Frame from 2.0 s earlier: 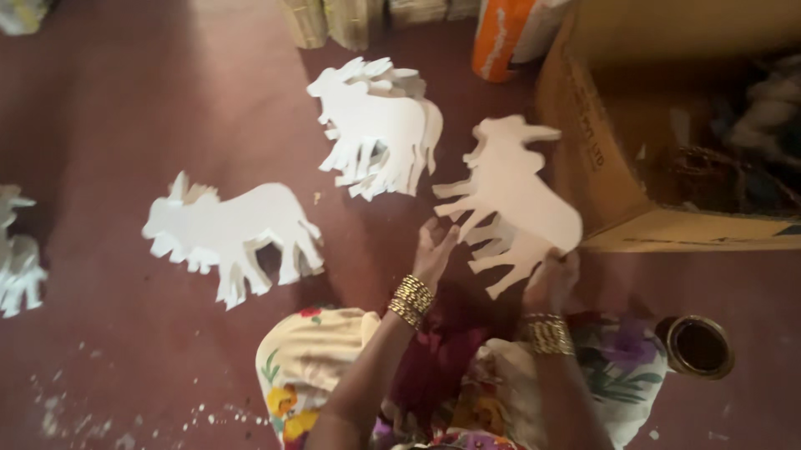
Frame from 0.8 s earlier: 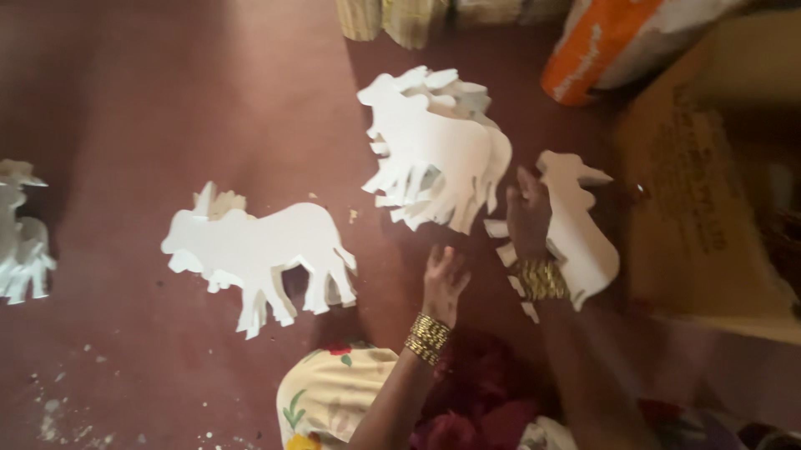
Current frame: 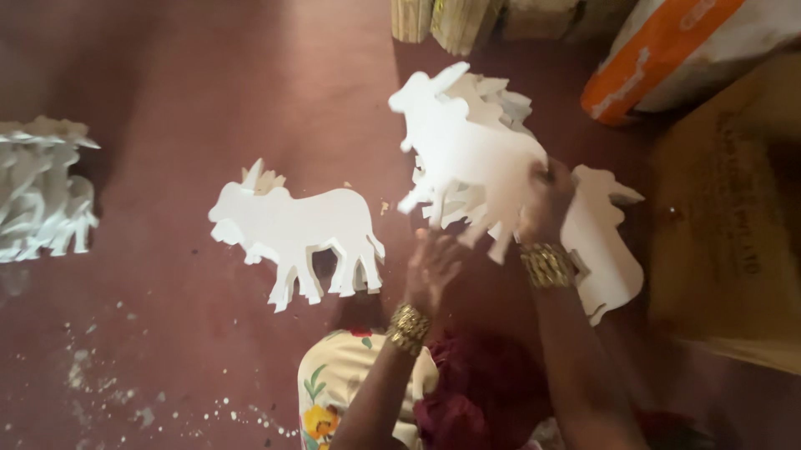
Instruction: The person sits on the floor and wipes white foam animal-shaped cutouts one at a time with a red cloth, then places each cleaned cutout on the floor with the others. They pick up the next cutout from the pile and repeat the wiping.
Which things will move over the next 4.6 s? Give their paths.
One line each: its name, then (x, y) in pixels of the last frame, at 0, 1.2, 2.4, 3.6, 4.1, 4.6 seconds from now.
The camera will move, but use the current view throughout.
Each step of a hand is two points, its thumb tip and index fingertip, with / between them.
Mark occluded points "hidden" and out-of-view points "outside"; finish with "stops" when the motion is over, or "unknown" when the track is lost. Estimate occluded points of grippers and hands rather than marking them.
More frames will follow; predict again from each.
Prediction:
white foam bull cutout: (473, 156) (356, 443) (390, 439) (400, 447) (397, 440) (420, 403)
dark red cloth: (482, 387) (489, 395) (472, 403) (437, 373) (489, 370) (471, 387)
left hand: (419, 237)/(430, 228) outside/(274, 377) (305, 407)/(365, 351) (365, 386)/(410, 357) (294, 406)/(372, 354) (310, 306)/(325, 280)
right hand: (534, 160)/(531, 156) (518, 377)/(528, 368) outside/(447, 437) (427, 414)/(435, 389) (481, 382)/(484, 356) outside/(479, 420)

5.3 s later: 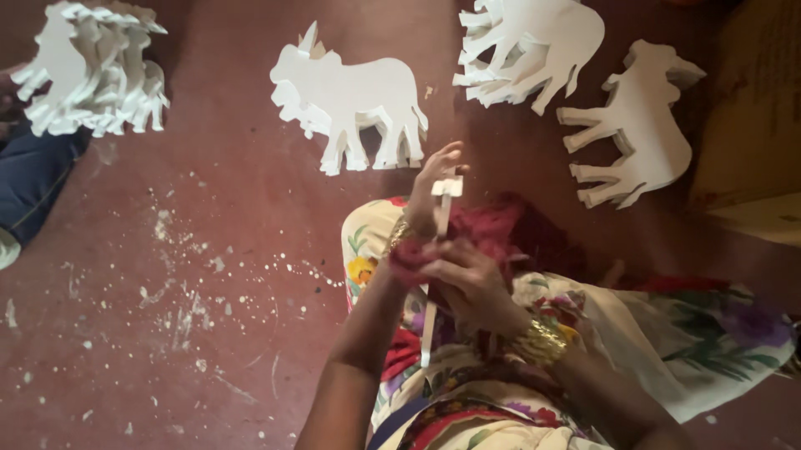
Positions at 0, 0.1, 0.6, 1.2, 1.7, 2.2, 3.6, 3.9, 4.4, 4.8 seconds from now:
white foam bull cutout: (437, 256) (435, 251) (419, 257) (419, 268) (440, 267) (464, 287) (455, 257) (426, 244) (427, 180) (417, 209)
dark red cloth: (469, 244) (467, 269) (493, 246) (489, 253) (510, 238) (510, 241) (502, 263) (486, 292) (495, 233) (509, 219)
left hand: (446, 165)/(459, 144) (460, 183)/(457, 154) (423, 176)/(470, 150) (429, 180)/(477, 159) (445, 164)/(500, 161) (484, 187)/(521, 184) (480, 212)/(486, 178) (446, 180)/(466, 177) (444, 131)/(466, 113) (431, 126)/(453, 104)
right hand: (427, 289)/(422, 279) (421, 324)/(410, 319) (472, 271)/(461, 258) (438, 262)/(436, 244) (477, 253)/(476, 238) (505, 263)/(506, 242) (445, 317)/(433, 306) (429, 400)/(419, 393) (408, 237)/(403, 207) (489, 243)/(500, 220)

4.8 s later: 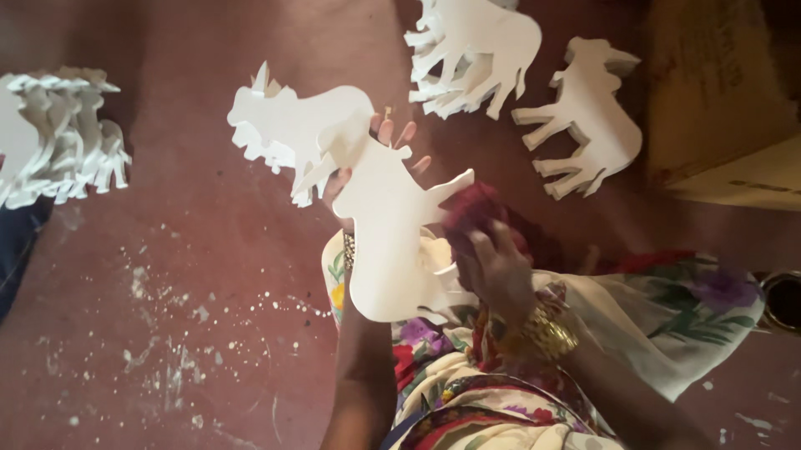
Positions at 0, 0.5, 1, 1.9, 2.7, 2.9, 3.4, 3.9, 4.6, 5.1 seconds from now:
white foam bull cutout: (388, 231) (386, 219) (478, 233) (426, 212) (390, 216) (403, 208) (596, 93) (606, 106) stops
dark red cloth: (482, 225) (491, 256) (592, 298) (584, 247) (511, 286) (486, 217) stops
left hand: (388, 149)/(406, 125) (368, 137)/(378, 106) (342, 203)/(391, 152) (328, 183)/(373, 122) (226, 215)/(307, 124) (239, 185)/(326, 107) (506, 104)/(521, 95) (538, 115)/(532, 109) (522, 156)/(508, 149) (485, 183)/(484, 175)
right hand: (465, 253)/(471, 228) (464, 318)/(477, 271) (575, 241)/(556, 221) (680, 211)/(640, 200) (487, 259)/(487, 243) (545, 240)/(523, 221) (626, 164)/(613, 159) (629, 158)/(628, 152) (587, 128)/(627, 112) (527, 70)/(523, 73)

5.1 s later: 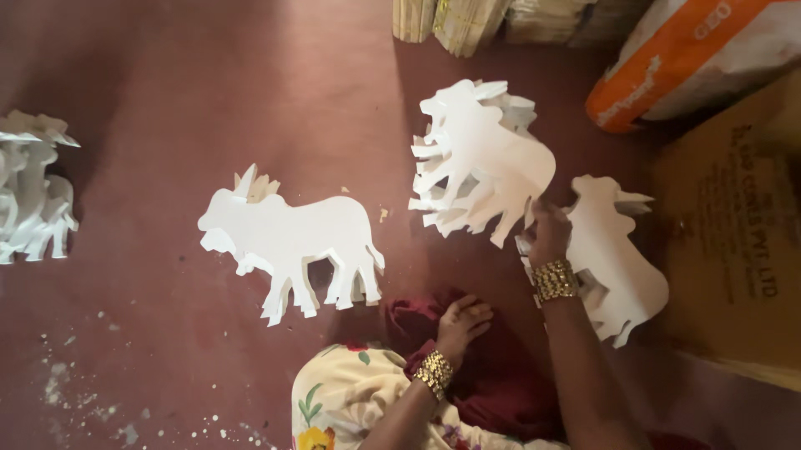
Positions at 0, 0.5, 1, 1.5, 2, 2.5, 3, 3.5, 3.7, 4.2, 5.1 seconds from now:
white foam bull cutout: (493, 150) (499, 149) (517, 214) outside outside outside outside outside outside outside outside
dark red cloth: (482, 363) (482, 363) (482, 363) (482, 363) (482, 363) outside (472, 424) (489, 443) (465, 417) outside (479, 419)
left hand: (479, 306)/(477, 292) (479, 303)/(479, 291) (355, 267)/(406, 238) outside/(293, 360) outside/(333, 391) outside/(355, 378) (332, 437)/(357, 355) outside/(385, 407) outside/(387, 403) outside/(418, 402) (411, 449)/(420, 359)
right hand: (535, 200)/(530, 199) (533, 186)/(537, 188) (595, 244)/(573, 236) (487, 342)/(488, 324) (531, 362)/(540, 368) outside (428, 432)/(445, 389) (428, 435)/(420, 414) (466, 440)/(457, 395) outside/(425, 440) (446, 443)/(447, 422)

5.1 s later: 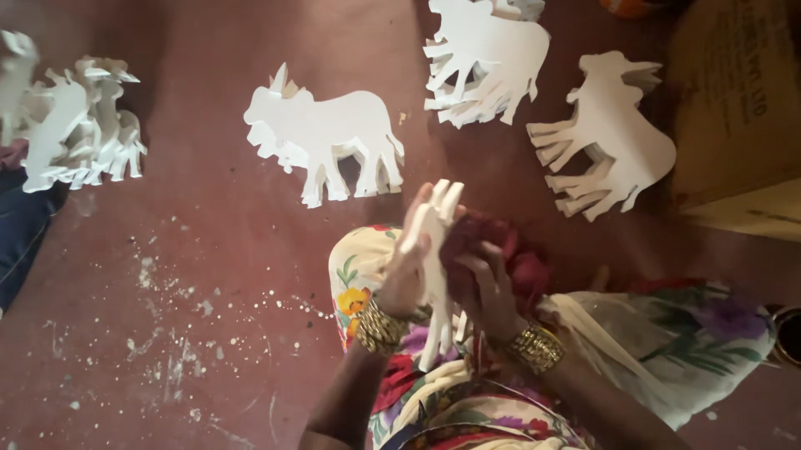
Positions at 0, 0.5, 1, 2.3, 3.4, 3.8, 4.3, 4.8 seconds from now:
white foam bull cutout: (434, 269) (415, 241) (373, 225) (381, 250) (410, 260) (408, 276) (410, 281) (452, 299)
dark red cloth: (491, 260) (480, 264) (504, 268) (584, 292) (474, 298) (487, 252) (482, 271) (492, 286)
left hand: (425, 230)/(432, 182) (362, 198)/(408, 173) (221, 218)/(311, 158) (353, 162)/(374, 151) (406, 192)/(429, 170) (402, 224)/(428, 176) (371, 225)/(438, 178) (474, 231)/(493, 181)
right hand: (461, 273)/(460, 252) (422, 277)/(432, 258) (479, 274)/(484, 244) (638, 306)/(636, 270) (431, 384)/(410, 371) (493, 262)/(487, 230) (458, 307)/(456, 264) (454, 286)/(452, 261)

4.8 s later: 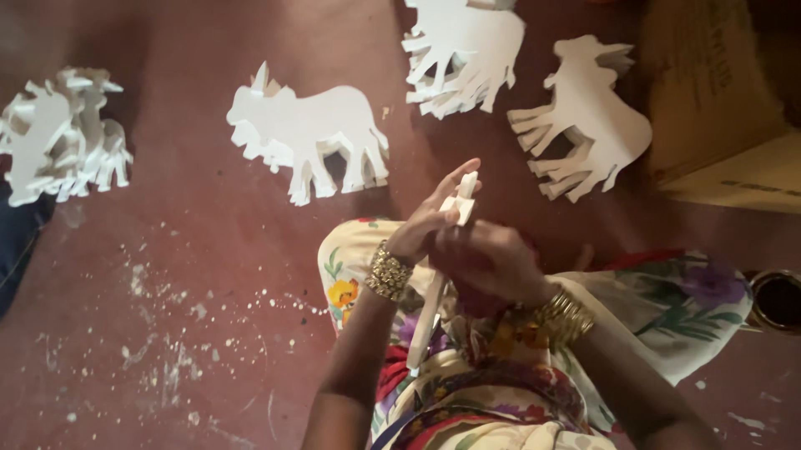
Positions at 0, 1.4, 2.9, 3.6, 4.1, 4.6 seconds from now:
white foam bull cutout: (438, 281) (425, 280) (622, 95) (599, 110) (595, 110) (601, 113)
dark red cloth: (476, 265) (486, 246) (475, 264) stops
left hand: (455, 212)/(472, 165) (410, 250)/(450, 196) (503, 127)/(494, 128) (527, 145)/(531, 149) (532, 154)/(529, 153) (441, 161)/(458, 158)
right hand: (438, 267)/(435, 242) (474, 250)/(477, 201) (637, 167)/(650, 158) (613, 169)/(637, 165) (582, 171)/(637, 167) (495, 104)/(514, 100)

